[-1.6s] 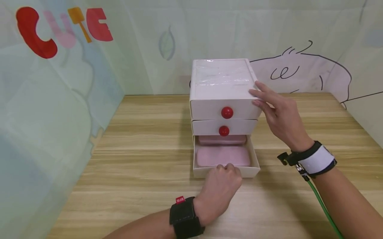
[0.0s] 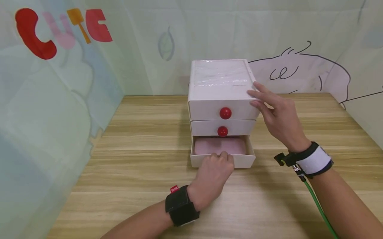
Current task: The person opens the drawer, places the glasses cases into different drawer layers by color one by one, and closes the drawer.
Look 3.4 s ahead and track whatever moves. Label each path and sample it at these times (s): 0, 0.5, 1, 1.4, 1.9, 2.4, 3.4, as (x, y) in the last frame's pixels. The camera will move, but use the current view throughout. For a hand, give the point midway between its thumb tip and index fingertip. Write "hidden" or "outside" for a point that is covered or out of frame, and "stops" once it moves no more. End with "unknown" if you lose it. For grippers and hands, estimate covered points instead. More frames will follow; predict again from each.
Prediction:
white drawer with red knob: (223, 159) (222, 157) (223, 153) (222, 150) (222, 144) stops
left hand: (215, 164) (215, 159) (215, 156) (213, 152) (212, 148) (211, 147) (209, 145)

